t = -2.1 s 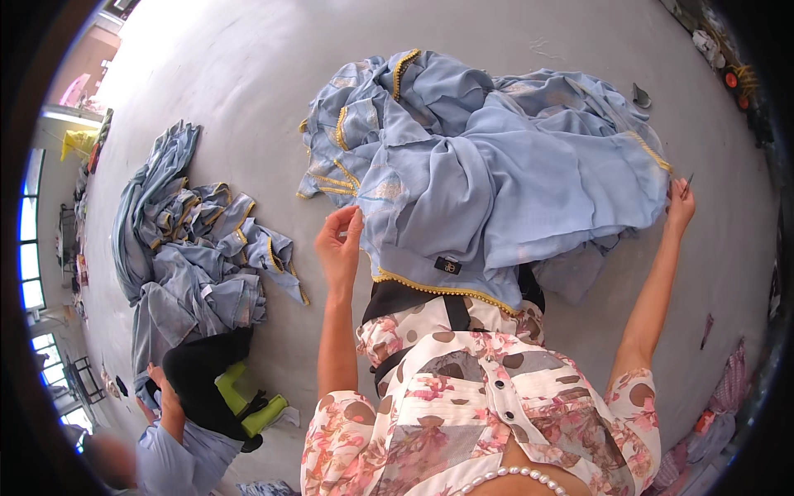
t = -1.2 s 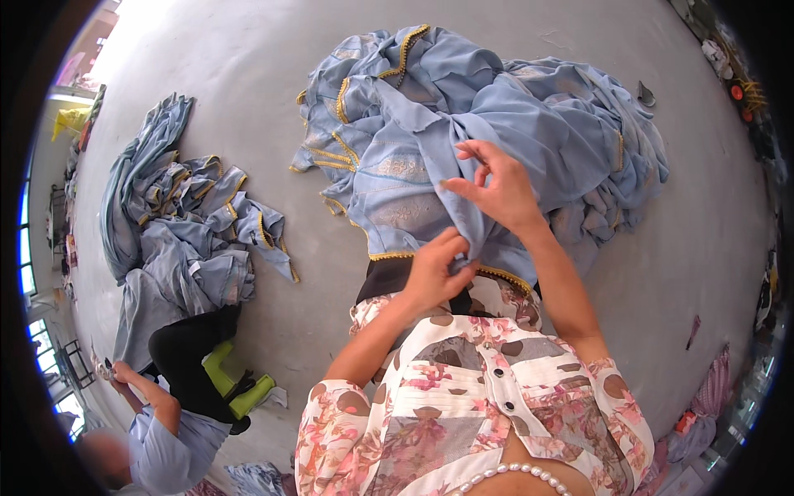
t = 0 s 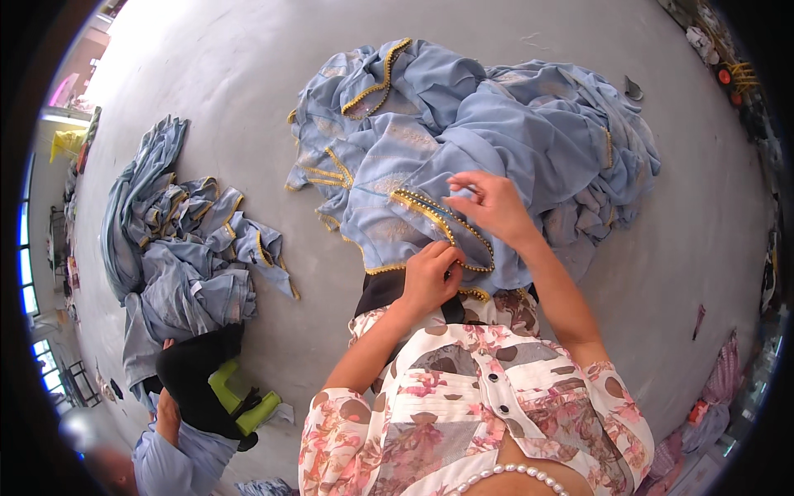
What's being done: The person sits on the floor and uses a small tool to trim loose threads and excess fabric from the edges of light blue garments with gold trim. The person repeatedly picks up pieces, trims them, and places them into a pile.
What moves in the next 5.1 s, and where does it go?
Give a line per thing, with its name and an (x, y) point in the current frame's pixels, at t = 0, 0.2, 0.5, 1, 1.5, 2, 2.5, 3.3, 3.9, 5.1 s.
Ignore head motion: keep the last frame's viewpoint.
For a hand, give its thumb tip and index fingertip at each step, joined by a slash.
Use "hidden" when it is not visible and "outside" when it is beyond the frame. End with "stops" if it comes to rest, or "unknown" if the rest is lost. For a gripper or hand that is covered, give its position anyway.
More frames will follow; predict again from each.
small dark thread snips: (471, 192) (432, 201) (447, 214) (460, 246) (448, 210) (481, 224) (698, 198) (435, 194) (548, 175) (564, 244)
light blue garment with gold trim: (471, 186) (464, 187) (464, 180) (468, 178) (468, 175) (470, 174) (488, 181) (462, 183) (466, 175) (487, 181)
left hand: (452, 265)/(458, 259) (434, 249)/(427, 240) (408, 222)/(394, 192) (407, 210)/(396, 201) (405, 205)/(402, 199) (421, 211)/(411, 203) (331, 217)/(327, 217) (355, 182)/(360, 156) (359, 215)/(351, 216) (430, 213)/(439, 208)
right hand: (455, 199)/(458, 184) (421, 213)/(428, 202) (423, 224)/(430, 221) (455, 244)/(450, 232) (440, 223)/(452, 205) (446, 231)/(458, 198) (694, 171)/(688, 167) (413, 195)/(417, 179) (523, 170)/(524, 160) (547, 231)/(555, 217)

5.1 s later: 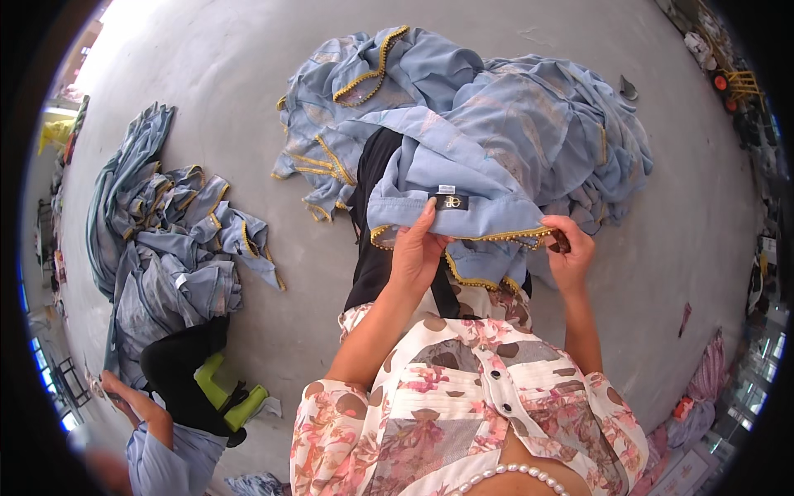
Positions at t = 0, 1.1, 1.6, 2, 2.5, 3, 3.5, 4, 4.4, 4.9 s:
small dark thread snips: (560, 241) (461, 194) (471, 184) (544, 155) (571, 184) (589, 206) (586, 217) (553, 245) (556, 205) (435, 181)
light blue garment with gold trim: (484, 174) (488, 157) (484, 158) (488, 166) (493, 172) (516, 194) (524, 187) (491, 197) (480, 194) (491, 187)
left hand: (424, 205)/(433, 200) (428, 208)/(442, 204) (425, 211)/(436, 205) (378, 213)/(395, 208) (543, 305)/(529, 307) (414, 212)/(424, 221) (444, 160)/(435, 145) (357, 235)/(347, 224) (355, 229)/(347, 218) (372, 205)/(376, 185)
right hand: (543, 227)/(552, 213) (458, 206)/(475, 190) (468, 193)/(485, 180) (543, 161)/(543, 156) (431, 184)/(445, 145) (571, 207)/(570, 205) (574, 218)/(570, 210) (547, 251)/(550, 241) (523, 212)/(531, 201) (413, 198)/(413, 195)

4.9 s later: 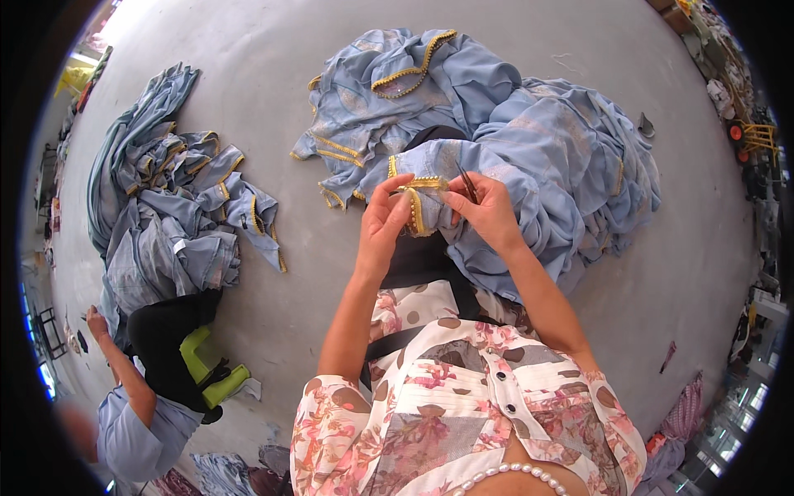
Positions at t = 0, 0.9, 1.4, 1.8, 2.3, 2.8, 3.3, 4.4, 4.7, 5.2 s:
small dark thread snips: (468, 185) (480, 187) (490, 199) (474, 211) (459, 215) (487, 199) (470, 202) (483, 178) (486, 172) (501, 184)
light blue garment with gold trim: (521, 198) (535, 192) (532, 184) (535, 185) (536, 187) (536, 187) (536, 187) (518, 193) (529, 197) (540, 194)
left hand: (406, 197)/(410, 178) (438, 212)/(439, 200) (429, 210)/(436, 199) (430, 212)/(438, 200) (429, 214)/(439, 207) (443, 214)/(448, 210) (446, 214)/(449, 210) (378, 165)/(398, 158) (401, 152)/(404, 138) (470, 205)/(464, 192)
right hand: (444, 197)/(444, 195) (454, 195)/(452, 190) (478, 197)/(485, 191) (461, 210)/(461, 207) (464, 213)/(456, 198) (465, 194)/(471, 191) (465, 211)/(478, 199) (580, 176)/(603, 152) (460, 180)/(463, 180) (482, 183)/(481, 173)

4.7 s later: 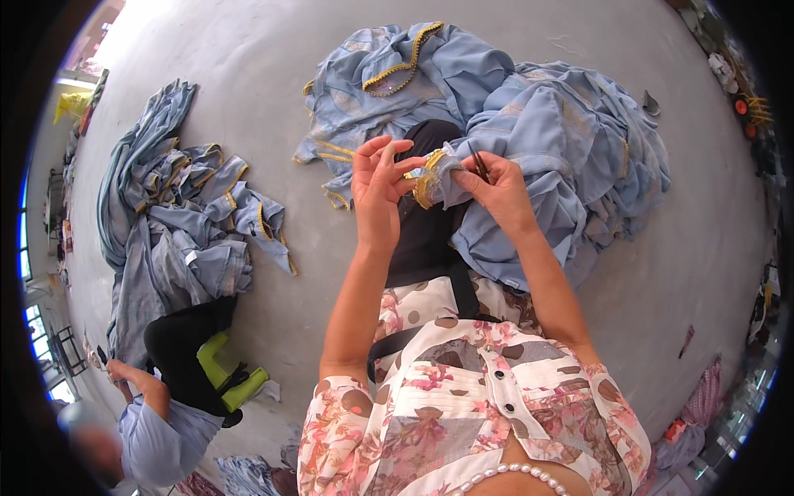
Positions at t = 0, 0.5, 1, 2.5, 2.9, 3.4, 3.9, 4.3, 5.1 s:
small dark thread snips: (479, 165) (495, 176) (515, 183) (515, 185) (700, 192) (673, 235) (650, 265) (635, 283) (601, 200)
light blue garment with gold trim: (527, 186) (536, 183) (544, 186) (539, 184) (555, 187) (549, 186) (581, 169) (585, 160) (585, 160)
left hand: (388, 153)/(392, 138) (462, 200)/(456, 188) (475, 205)/(470, 192) (394, 160)/(408, 166) (271, 214)/(273, 214) (344, 193)/(342, 188) (336, 132)/(333, 126) (424, 99)/(417, 68) (376, 48)/(383, 40)
right hand: (452, 175)/(456, 175) (475, 177)/(473, 166) (486, 183)/(491, 174) (490, 189)/(494, 184) (681, 169)/(680, 178) (551, 179)/(566, 158) (606, 241)/(614, 227) (624, 286)/(624, 281) (591, 198)/(587, 191)

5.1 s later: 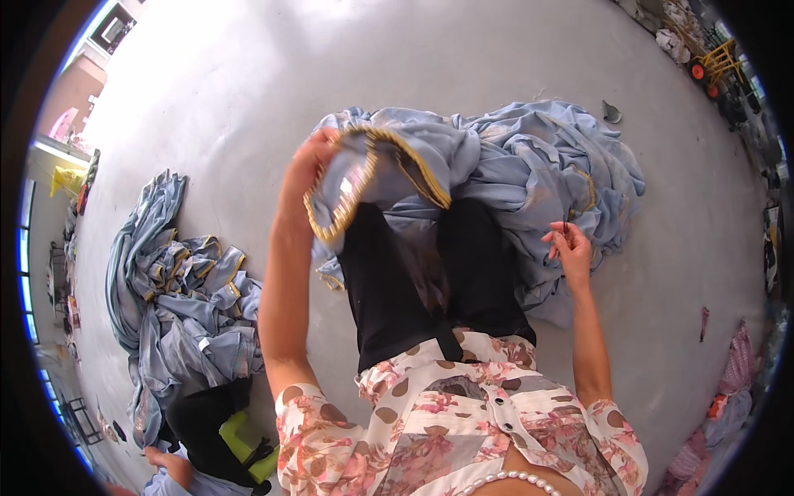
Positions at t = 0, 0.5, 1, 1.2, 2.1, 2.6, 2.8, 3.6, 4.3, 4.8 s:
small dark thread snips: (567, 232) (499, 242) (538, 276) (539, 288) (516, 264) (514, 264) (537, 248) (554, 251) (489, 241) (502, 252)
light blue garment with gold trim: (397, 161) (440, 217) (446, 239) (444, 238) (440, 223) (439, 220) (445, 228) (445, 233) (445, 210) (429, 220)
left hand: (336, 153)/(340, 145) (452, 304)/(451, 294) (433, 339)/(439, 334) (427, 333)/(430, 321) (399, 309)/(382, 311) (439, 273)/(452, 282) (435, 287)/(445, 307) (478, 330)/(478, 318) (460, 297)/(449, 278) (382, 249)/(386, 249)
right hand: (556, 233)/(552, 227) (485, 241)/(488, 245) (518, 283)/(514, 277) (521, 298)/(515, 290) (487, 277)/(500, 268) (486, 274)/(496, 265) (506, 259)/(505, 250) (529, 255)/(525, 249) (475, 254)/(463, 238) (493, 261)/(487, 257)

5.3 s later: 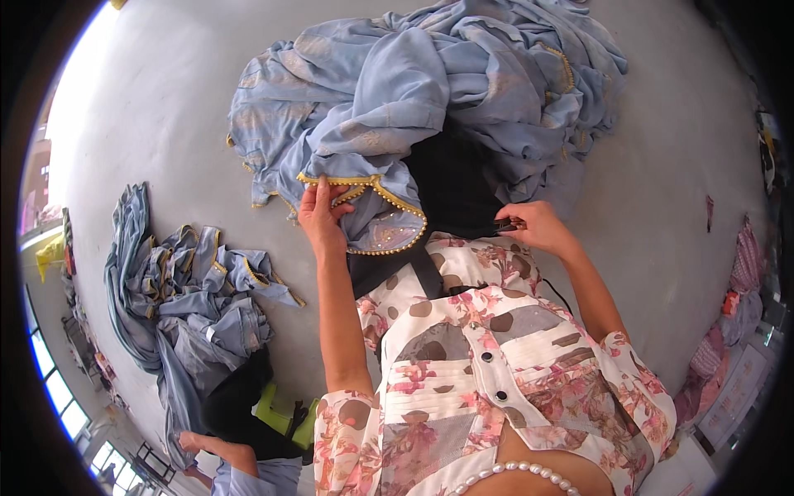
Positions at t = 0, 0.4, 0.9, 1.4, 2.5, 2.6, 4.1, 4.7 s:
small dark thread snips: (509, 223) (461, 188) (411, 176) (430, 183) (471, 142) (465, 147) (500, 167) (476, 203)
left hand: (321, 181)/(327, 180) (323, 181)/(331, 182) (348, 178)/(359, 180) (372, 178)/(377, 180) (369, 178)/(377, 177) (371, 179)/(379, 177) (414, 215)/(405, 209) (437, 189)/(431, 175)
right hand: (503, 230)/(501, 218) (447, 193)/(455, 185) (401, 188)/(407, 179) (414, 191)/(421, 178) (458, 152)/(464, 133) (441, 163)/(446, 138) (486, 167)/(478, 157) (466, 208)/(467, 181)

